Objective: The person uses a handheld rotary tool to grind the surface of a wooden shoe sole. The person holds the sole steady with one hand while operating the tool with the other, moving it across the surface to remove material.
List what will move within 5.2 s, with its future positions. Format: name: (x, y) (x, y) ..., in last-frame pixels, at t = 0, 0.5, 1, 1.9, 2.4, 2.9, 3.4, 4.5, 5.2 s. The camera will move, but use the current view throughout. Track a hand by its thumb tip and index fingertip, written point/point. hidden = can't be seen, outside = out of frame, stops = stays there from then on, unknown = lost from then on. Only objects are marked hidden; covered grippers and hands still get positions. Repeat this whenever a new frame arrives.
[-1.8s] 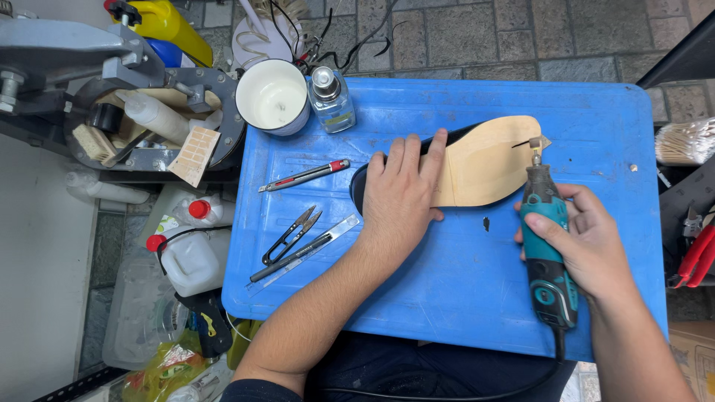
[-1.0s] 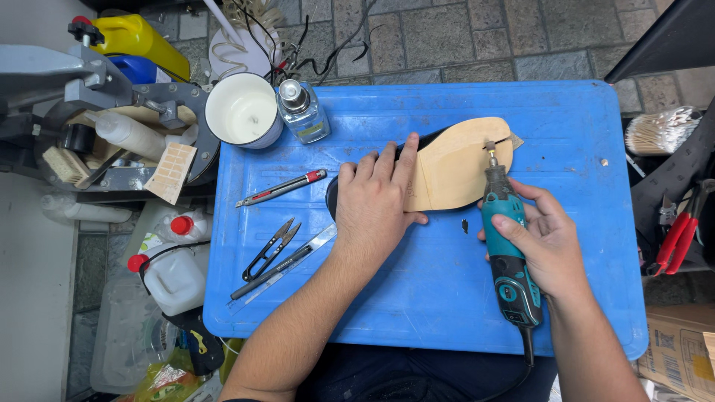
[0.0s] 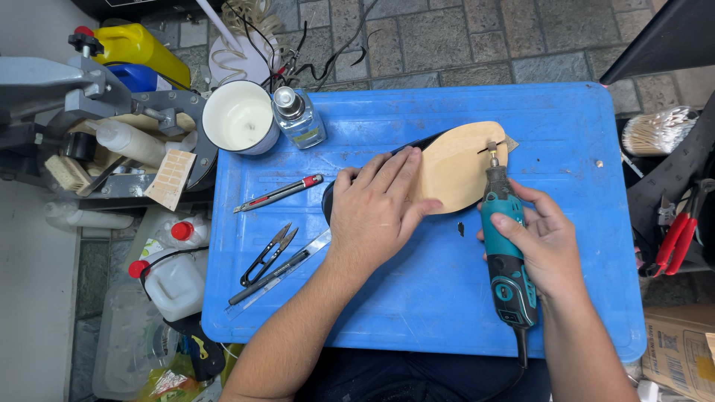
teal and black rotary tool: (507, 247) (490, 251) (503, 247) (480, 252) (494, 243) (481, 252) (489, 246) (482, 253) (487, 249)
left hand: (437, 208)/(411, 146) (423, 188)/(412, 149) (416, 188)/(412, 149) (423, 224)/(410, 145) (412, 230)/(403, 143) (411, 229)/(399, 144) (421, 232)/(396, 144) stops
right hand: (492, 218)/(502, 186) (479, 226)/(486, 189) (488, 220)/(497, 185) (467, 234)/(473, 193) (479, 220)/(483, 181) (466, 234)/(467, 190) (472, 225)/(475, 186) (464, 236)/(466, 191) (465, 234)/(469, 190)

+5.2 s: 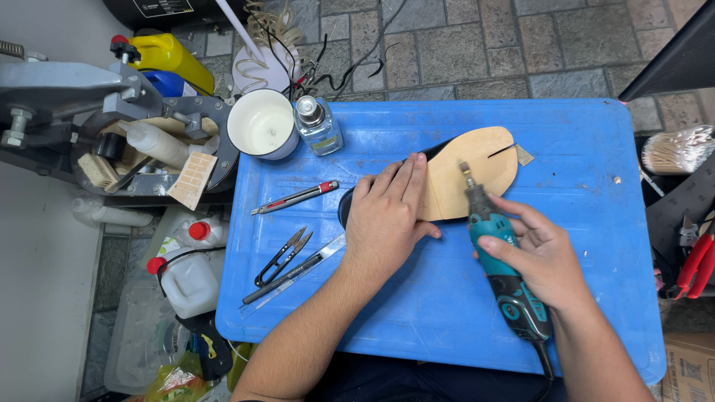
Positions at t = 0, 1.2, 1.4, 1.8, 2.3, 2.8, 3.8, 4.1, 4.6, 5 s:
teal and black rotary tool: (502, 261) (497, 262) (512, 256) (501, 259) (503, 260) (491, 265) (483, 269) (491, 267) (495, 266) (503, 259)
right hand: (480, 245)/(485, 202) (485, 242)/(492, 200) (493, 236)/(501, 198) (485, 242)/(492, 200) (484, 243)/(490, 203) (475, 247)/(481, 204) (470, 252)/(472, 209) (475, 249)/(480, 208) (480, 246)/(485, 206) (489, 236)/(498, 199)

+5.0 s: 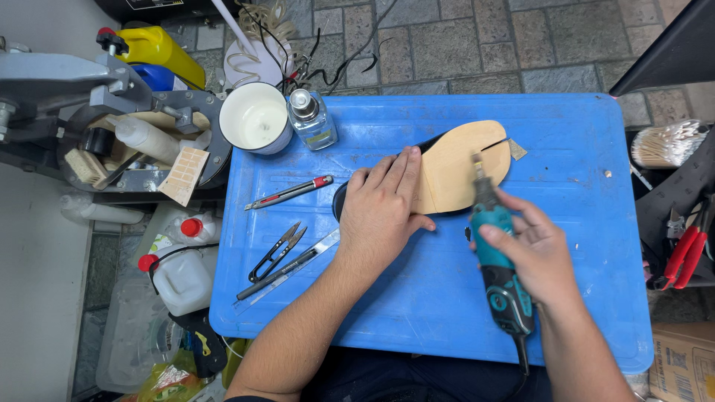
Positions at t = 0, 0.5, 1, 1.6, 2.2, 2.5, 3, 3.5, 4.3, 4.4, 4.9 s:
teal and black rotary tool: (498, 254) (499, 253) (486, 261) (515, 253) (512, 271) (535, 274) (512, 284) (531, 273) (528, 269) (521, 273) (517, 278)
left hand: (432, 232)/(409, 147) (432, 232)/(411, 147) (430, 233)/(413, 147) (432, 230)/(413, 147) (429, 230)/(416, 142) (416, 229)/(419, 140) stops
right hand: (484, 230)/(494, 194) (482, 234)/(491, 195) (474, 243)/(478, 203) (505, 221)/(515, 193) (500, 244)/(502, 210) (522, 244)/(526, 211) (496, 260)/(500, 221) (517, 247)/(524, 213) (508, 243)/(518, 209) (502, 246)/(511, 209) (500, 252)/(508, 215)

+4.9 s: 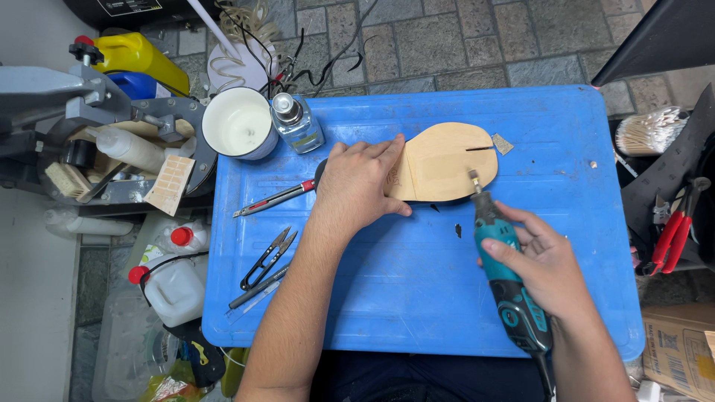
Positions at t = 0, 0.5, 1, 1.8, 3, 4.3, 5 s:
teal and black rotary tool: (505, 269) (492, 266) (491, 267) (477, 270) (496, 261) (506, 262) (522, 244)
right hand: (487, 244)/(493, 207) (473, 242)/(484, 204) (472, 246)/(480, 206) (454, 254)/(466, 211) (475, 241)/(489, 200) (482, 245)/(491, 204) (504, 214)/(505, 185)

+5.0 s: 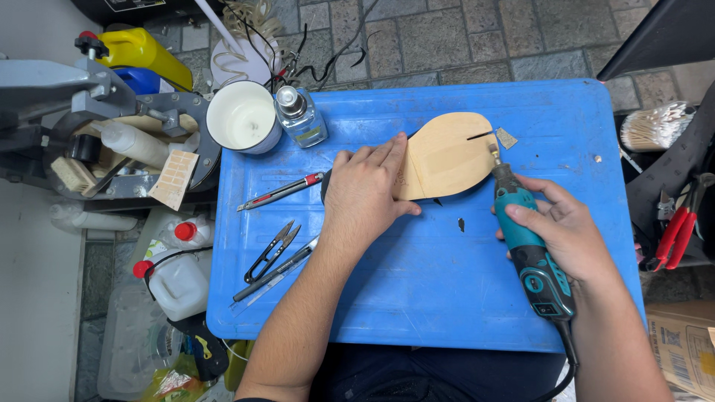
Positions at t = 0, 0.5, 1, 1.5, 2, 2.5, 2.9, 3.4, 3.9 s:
teal and black rotary tool: (526, 240) (527, 245) (530, 247) (529, 241) (529, 246) (528, 246) (528, 243) (527, 244) (542, 239)
right hand: (509, 210)/(509, 181) (507, 214)/(514, 182) (508, 220)/(508, 186) (508, 217)/(513, 181) (505, 221)/(505, 187) (508, 221)/(509, 185) (506, 215)/(508, 181) (504, 215)/(507, 181) (524, 214)/(529, 174)

